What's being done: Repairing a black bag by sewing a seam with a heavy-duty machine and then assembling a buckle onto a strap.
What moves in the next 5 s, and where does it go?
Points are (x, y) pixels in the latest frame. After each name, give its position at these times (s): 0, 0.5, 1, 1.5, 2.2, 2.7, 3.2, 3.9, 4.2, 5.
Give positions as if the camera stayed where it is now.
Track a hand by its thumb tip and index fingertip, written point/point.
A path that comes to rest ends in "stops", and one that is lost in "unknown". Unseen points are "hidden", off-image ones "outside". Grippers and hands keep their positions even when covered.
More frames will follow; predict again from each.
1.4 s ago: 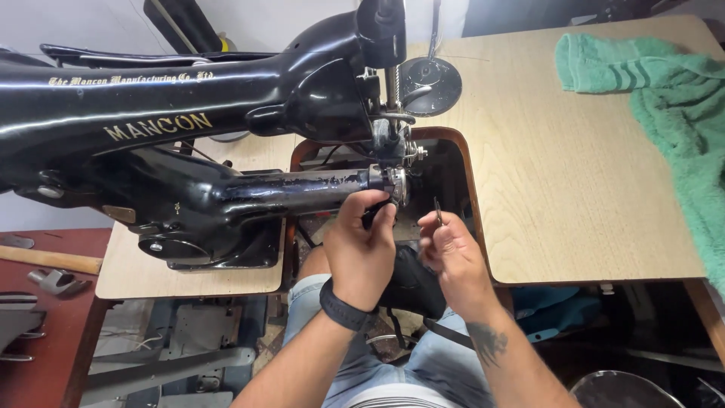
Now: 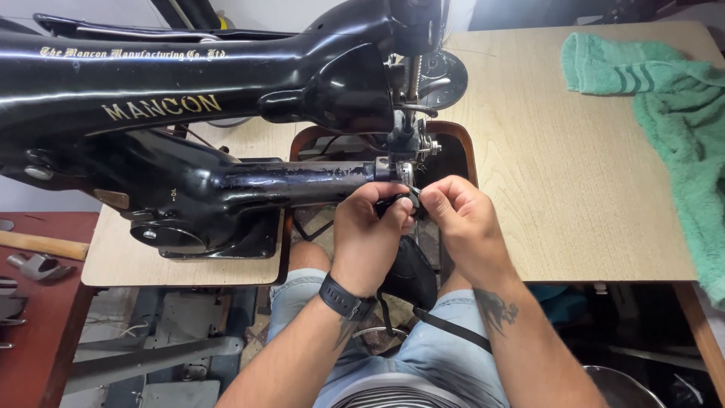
black bag with strap: (410, 275) (414, 279) (417, 283) (415, 276) (394, 298) (383, 304) (359, 321) (351, 362) (313, 355) (301, 359)
metal thread snips: (416, 195) (418, 205) (466, 215) (427, 216) (438, 287) (405, 293) (407, 319) (336, 299) (346, 333) (322, 347)
left hand: (404, 201)/(407, 191) (404, 201)/(405, 190) (404, 209)/(418, 196) (413, 193)/(413, 186) (372, 302)/(377, 294) (375, 297)/(360, 277) (361, 320)/(347, 296) (289, 360)/(302, 347) (280, 356)/(287, 328) (284, 368)/(298, 329)
right hand: (423, 188)/(416, 201) (426, 202)/(422, 212) (458, 218)/(452, 213) (431, 201)/(419, 186) (428, 308)/(418, 280) (409, 284)/(399, 301) (379, 325)/(375, 305) (324, 304)/(320, 293) (341, 335)/(338, 337) (321, 347)/(325, 358)

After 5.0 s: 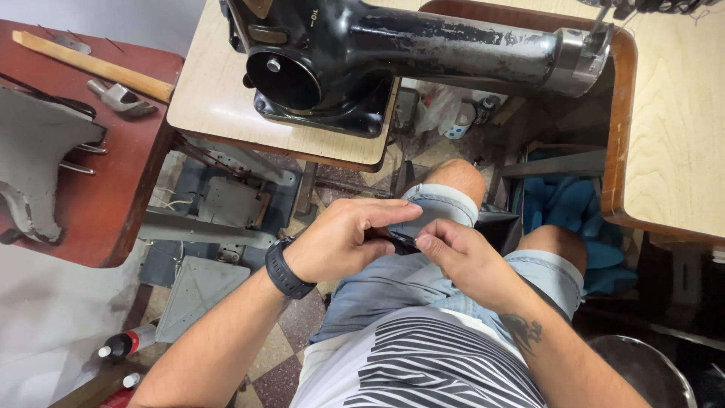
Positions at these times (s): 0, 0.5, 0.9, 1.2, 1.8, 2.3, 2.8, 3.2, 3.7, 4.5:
black bag with strap: (403, 243) (491, 232) (583, 211) (581, 209) (665, 373) outside outside hidden outside outside
metal thread snips: (412, 241) (598, 189) (723, 159) (723, 159) (723, 159) (723, 159) hidden hidden hidden hidden
left hand: (391, 244)/(420, 207) (396, 255)/(413, 185) (550, 235)/(583, 188) (593, 188)/(647, 153) (689, 391)/outside outside outside unknown
right hand: (421, 238)/(419, 251) (591, 198)/(601, 187) (679, 178)/(665, 145) (585, 228)/(568, 217) (650, 394)/(644, 379) outside outside unknown

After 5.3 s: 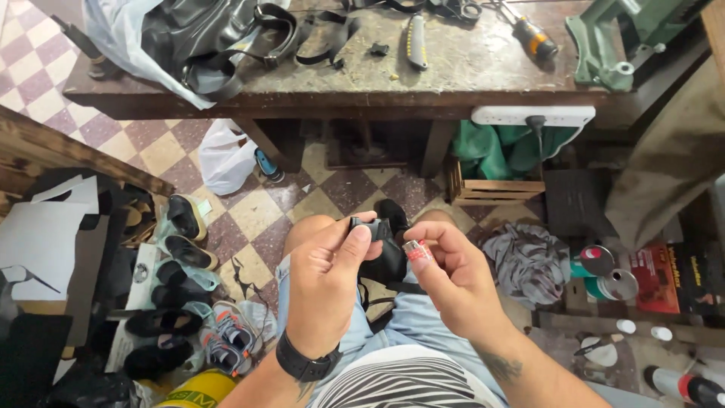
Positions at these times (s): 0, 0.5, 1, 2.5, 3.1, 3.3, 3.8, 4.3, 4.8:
black bag with strap: (386, 258) (395, 259) (392, 260) (372, 229) stops
red lighter: (418, 254) (428, 248) (419, 246) (424, 270) (423, 271) (420, 271) stops
left hand: (363, 228)/(374, 214) (381, 229)/(390, 213) (379, 228)/(386, 211) (395, 244)/(404, 223) (397, 245)/(404, 225) (398, 244)/(407, 225) (395, 245)/(403, 224) (392, 247)/(397, 226) (386, 247)/(395, 228)
right hand: (414, 253)/(406, 241) (423, 249)/(416, 234) (418, 248)/(422, 240) (426, 254)/(417, 277) (424, 254)/(417, 279) (420, 254)/(413, 278) stops

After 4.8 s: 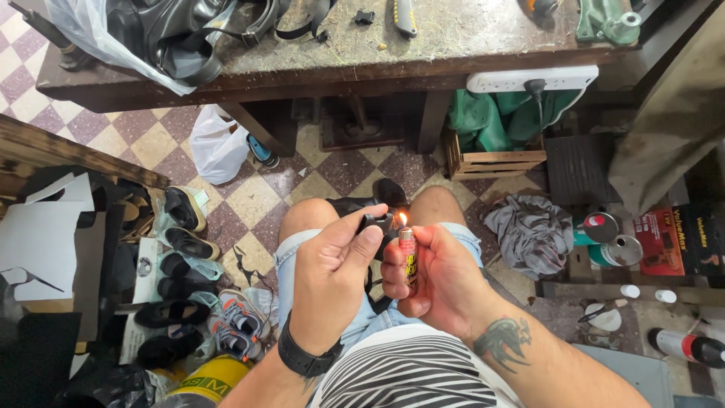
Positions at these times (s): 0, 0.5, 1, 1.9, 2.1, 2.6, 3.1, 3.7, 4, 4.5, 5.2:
black bag with strap: (360, 211) (366, 222) (366, 223) (382, 249) (378, 249) (377, 251) (368, 247) (373, 240) (372, 241) (372, 243) (367, 248)
red lighter: (408, 252) (408, 253) (404, 258) (424, 218) (437, 208) (424, 249) (421, 237) (395, 257) (395, 262) (396, 266) (392, 260)
left hand: (374, 230)/(384, 209) (366, 225)/(378, 209) (370, 224)/(380, 209) (354, 216)/(370, 207) (347, 217)/(364, 208) (361, 232)/(356, 196) (346, 216)/(355, 211) (360, 223)/(368, 213) stops
right hand: (410, 235)/(402, 259) (408, 238)/(401, 262) (406, 238)/(398, 263) (386, 224)/(383, 214) (407, 205)/(392, 194) (380, 238)/(377, 223) (436, 215)/(394, 240) (400, 240)/(389, 267) (399, 243)/(395, 276) (394, 241)/(391, 276) (397, 235)/(383, 268)

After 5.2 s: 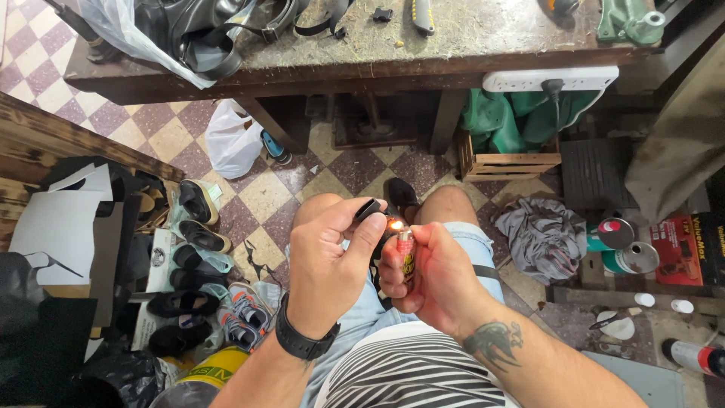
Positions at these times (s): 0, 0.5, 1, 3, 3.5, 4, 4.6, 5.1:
black bag with strap: (383, 238) (382, 238) (386, 245) (444, 250) (402, 222) (287, 292) (315, 234) (307, 201)
red lighter: (406, 253) (405, 252) (433, 208) hidden hidden hidden (478, 5) outside
left hand: (375, 215)/(382, 202) (376, 210)/(382, 199) (365, 201)/(375, 199) (400, 253)/(401, 188) (344, 258)/(346, 204) (200, 296)/(224, 275) (224, 243)/(242, 215) (154, 152)/(142, 137)
right hand: (411, 228)/(396, 260) (414, 228)/(393, 261) (404, 210)/(389, 201) outside unknown

